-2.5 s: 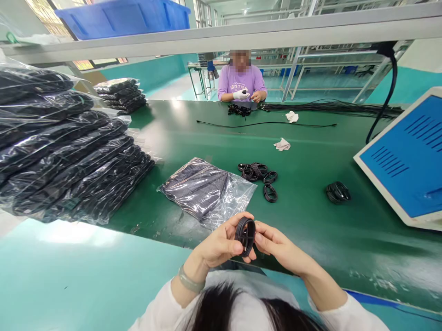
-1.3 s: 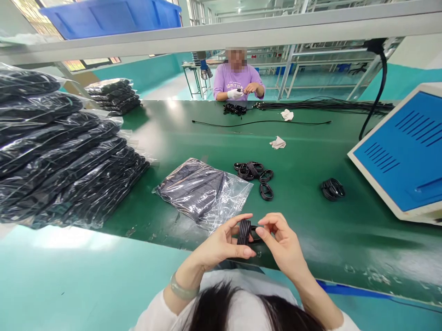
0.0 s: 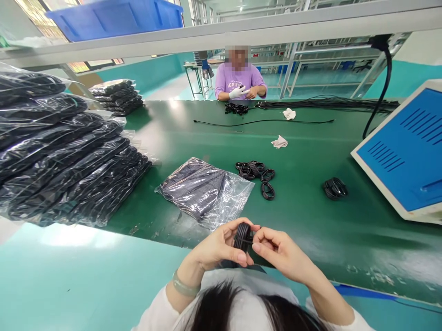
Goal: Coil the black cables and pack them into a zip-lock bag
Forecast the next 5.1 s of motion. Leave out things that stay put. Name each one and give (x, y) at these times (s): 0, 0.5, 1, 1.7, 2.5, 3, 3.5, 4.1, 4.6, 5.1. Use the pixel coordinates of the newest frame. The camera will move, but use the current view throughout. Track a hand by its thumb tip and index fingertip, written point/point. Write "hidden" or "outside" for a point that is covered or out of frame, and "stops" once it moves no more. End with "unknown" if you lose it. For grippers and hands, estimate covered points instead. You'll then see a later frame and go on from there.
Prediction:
coiled black cable: (242, 238) (240, 244) (247, 233) (254, 231) (261, 209) stops
coiled black cable: (267, 191) (267, 191) (267, 191) (267, 191) (251, 213) (245, 221) (244, 222) (242, 238) (244, 241) (247, 228)
left hand: (249, 263)/(254, 231) (234, 263)/(249, 231) (251, 251)/(241, 200) (256, 242)/(259, 216) (255, 219)/(252, 194) (255, 240)/(253, 209) (254, 239)/(252, 211) (240, 251)/(251, 219) (241, 261)/(251, 221) (255, 242)/(245, 199)
right hand: (252, 244)/(258, 253) (253, 239)/(246, 245) (259, 233)/(254, 214) (293, 196)/(288, 194) (263, 225)/(257, 218) (252, 229)/(248, 227) (250, 233)/(245, 234) (252, 236)/(245, 241) (254, 233)/(241, 236) (256, 227)/(251, 212)

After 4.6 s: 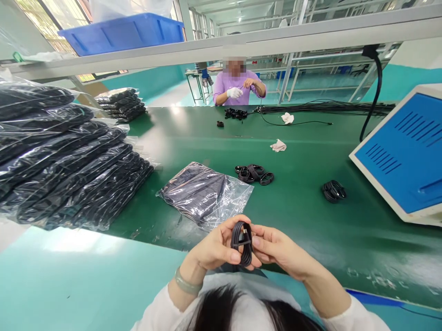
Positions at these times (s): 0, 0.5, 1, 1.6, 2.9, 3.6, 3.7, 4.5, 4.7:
coiled black cable: (242, 244) (245, 230) (251, 227) (247, 238) (253, 226) (265, 234) (262, 233) stops
coiled black cable: (267, 178) (267, 178) (267, 178) (267, 178) (267, 178) (264, 177) (263, 178) (250, 188) (250, 192)
left hand: (238, 263)/(249, 224) (254, 245)/(244, 203) (242, 233)/(249, 211) (257, 265)/(255, 222) (256, 235)/(244, 219) (272, 259)/(270, 216) (269, 240)/(264, 206) (258, 198)/(259, 180) (258, 199)/(260, 182)
right hand: (251, 236)/(240, 238) (254, 230)/(249, 215) (261, 222)/(252, 211) (254, 237)/(253, 237) (257, 240)/(258, 219) (264, 183)/(261, 180) (261, 180)/(259, 180) (256, 195)/(254, 192) (256, 194)/(254, 195)

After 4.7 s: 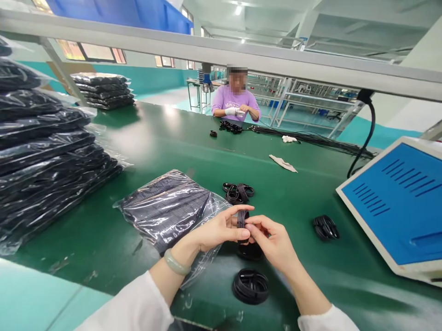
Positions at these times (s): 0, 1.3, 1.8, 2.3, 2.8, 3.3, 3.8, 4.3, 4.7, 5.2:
left hand: (252, 236)/(255, 210) (246, 232)/(252, 220) (248, 229)/(251, 213) (239, 228)/(252, 212) (241, 223)/(251, 208) (241, 215)/(251, 206) (258, 236)/(245, 194) (247, 224)/(256, 221) (251, 230)/(252, 208) (253, 233)/(252, 214)
right hand: (249, 226)/(246, 226) (248, 228)/(244, 227) (249, 228)/(247, 233) (248, 229)/(247, 233) (249, 231)/(247, 233) (251, 230)/(247, 231) (255, 215)/(249, 210) (260, 213)/(248, 209) (260, 217)/(257, 207) (254, 227)/(254, 230)

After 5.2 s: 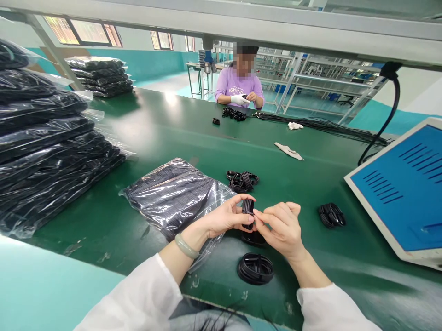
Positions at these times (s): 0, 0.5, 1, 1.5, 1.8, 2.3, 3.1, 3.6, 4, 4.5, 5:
coiled black cable: (256, 268) (256, 268) (256, 268) (256, 268) (256, 268) (256, 268) (256, 268) (256, 264) (255, 269) (267, 237) (265, 232)
coiled black cable: (247, 213) (248, 211) (243, 205) (256, 229) (255, 235) (260, 234) (260, 234) (260, 234) (258, 241) hidden hidden
coiled black cable: hidden (245, 182) (245, 182) (245, 182) (247, 183) (253, 203) (273, 227) (269, 229) (269, 249) hidden hidden
left hand: (256, 220)/(255, 201) (250, 217)/(255, 197) (245, 208)/(251, 190) (258, 250)/(268, 225) (258, 259)/(268, 224) (252, 216)/(257, 190) (264, 240)/(267, 217) (260, 241)/(267, 213) (253, 253)/(272, 231) (245, 255)/(253, 216) (207, 244)/(210, 249)
right hand: (257, 214)/(257, 217) (262, 210)/(264, 214) (264, 209)/(261, 208) (269, 198)/(267, 198) (250, 186)/(251, 189) (255, 224)/(254, 219) (287, 196)/(285, 190) (259, 280)/(263, 253) (258, 283)/(256, 267) (267, 251)/(268, 230) (260, 251)/(269, 226)

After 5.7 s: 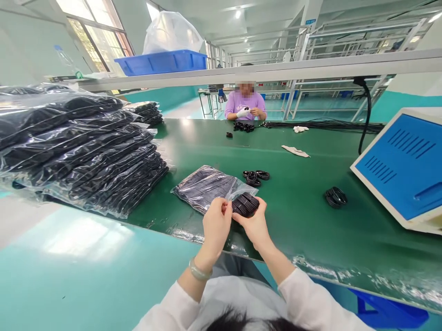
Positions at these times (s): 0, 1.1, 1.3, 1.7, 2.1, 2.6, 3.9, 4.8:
clear zip-lock bag of cables: (213, 191) (214, 206) (214, 206) (212, 205) (212, 207) (211, 204) stops
left hand: (229, 203)/(230, 207) (222, 249)/(218, 246) (218, 250)/(219, 248) (217, 253)/(219, 251) (212, 258)/(212, 253) (208, 241)/(207, 223) stops
right hand: (234, 212)/(252, 198) (225, 236)/(230, 214) (225, 235)/(232, 204) (219, 238)/(219, 225) (218, 242)/(213, 223) (221, 232)/(211, 226) (221, 234)/(206, 231) (217, 226)/(223, 211)

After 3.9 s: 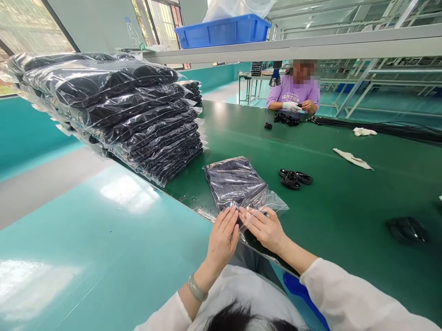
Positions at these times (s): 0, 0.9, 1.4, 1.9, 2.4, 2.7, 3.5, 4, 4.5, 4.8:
coiled black cable: hidden hidden hidden hidden hidden (292, 178) (292, 177) (294, 191) (299, 179) (312, 183)
bunch of coiled black cables: (296, 177) (296, 177) (296, 177) (296, 177) (296, 177) (296, 177) (297, 174) (300, 184) (321, 180) (321, 180)
left hand: (236, 227)/(240, 211) (238, 226)/(239, 211) (241, 225)/(240, 206) (242, 218)/(242, 203) (240, 218)/(241, 202) (248, 215)/(254, 199) (246, 213)/(259, 203) (300, 208)/(289, 185) (299, 179)/(292, 173) (311, 187)/(303, 172)
right hand: (249, 223)/(235, 215) (245, 214)/(253, 201) (251, 216)/(249, 199) (254, 217)/(246, 204) (254, 219)/(246, 203) (255, 223)/(251, 201) (296, 169)/(294, 167) (286, 179)/(285, 178) (343, 189)/(333, 184) (313, 193)/(318, 181)

